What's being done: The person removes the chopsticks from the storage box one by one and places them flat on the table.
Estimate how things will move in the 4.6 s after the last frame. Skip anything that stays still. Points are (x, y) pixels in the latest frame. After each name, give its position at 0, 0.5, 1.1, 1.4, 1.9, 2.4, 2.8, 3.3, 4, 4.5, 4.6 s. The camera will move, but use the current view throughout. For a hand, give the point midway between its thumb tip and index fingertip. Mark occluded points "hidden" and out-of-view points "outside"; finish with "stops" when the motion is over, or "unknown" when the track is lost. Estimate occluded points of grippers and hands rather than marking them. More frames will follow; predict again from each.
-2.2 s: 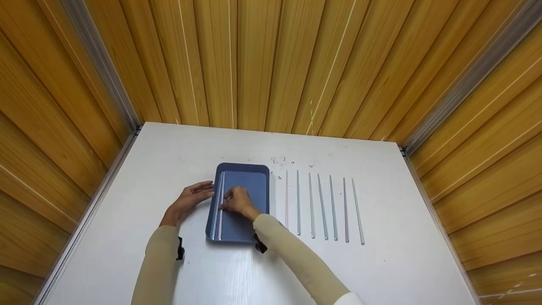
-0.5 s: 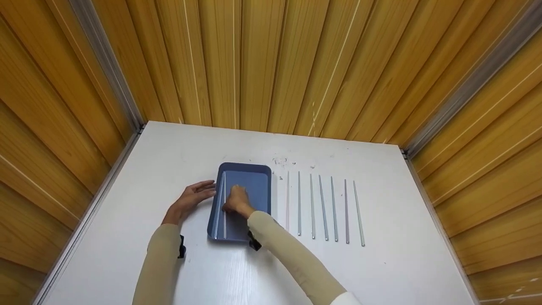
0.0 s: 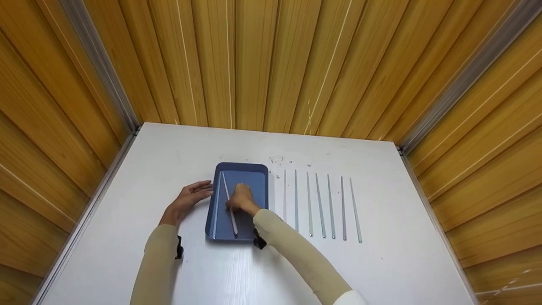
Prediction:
pink chopstick: (229, 203) (247, 193) (282, 188) (308, 188) (331, 189) (358, 195) (366, 204) stops
right hand: (234, 206) (248, 192) (286, 181) (311, 184) (336, 189) (362, 198) (371, 206) (371, 208) (368, 201) (330, 181) (320, 179)

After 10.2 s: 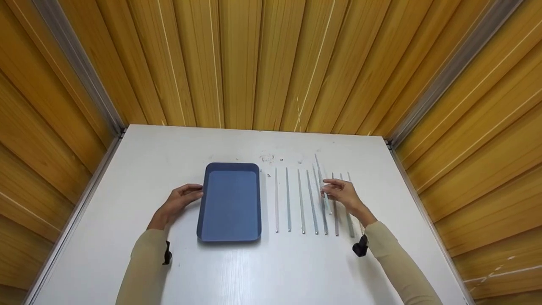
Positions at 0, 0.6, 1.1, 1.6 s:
light blue chopstick: (324, 184) (349, 188) (364, 193) (365, 200)
right hand: (329, 187) (355, 193) (369, 197) (370, 205)

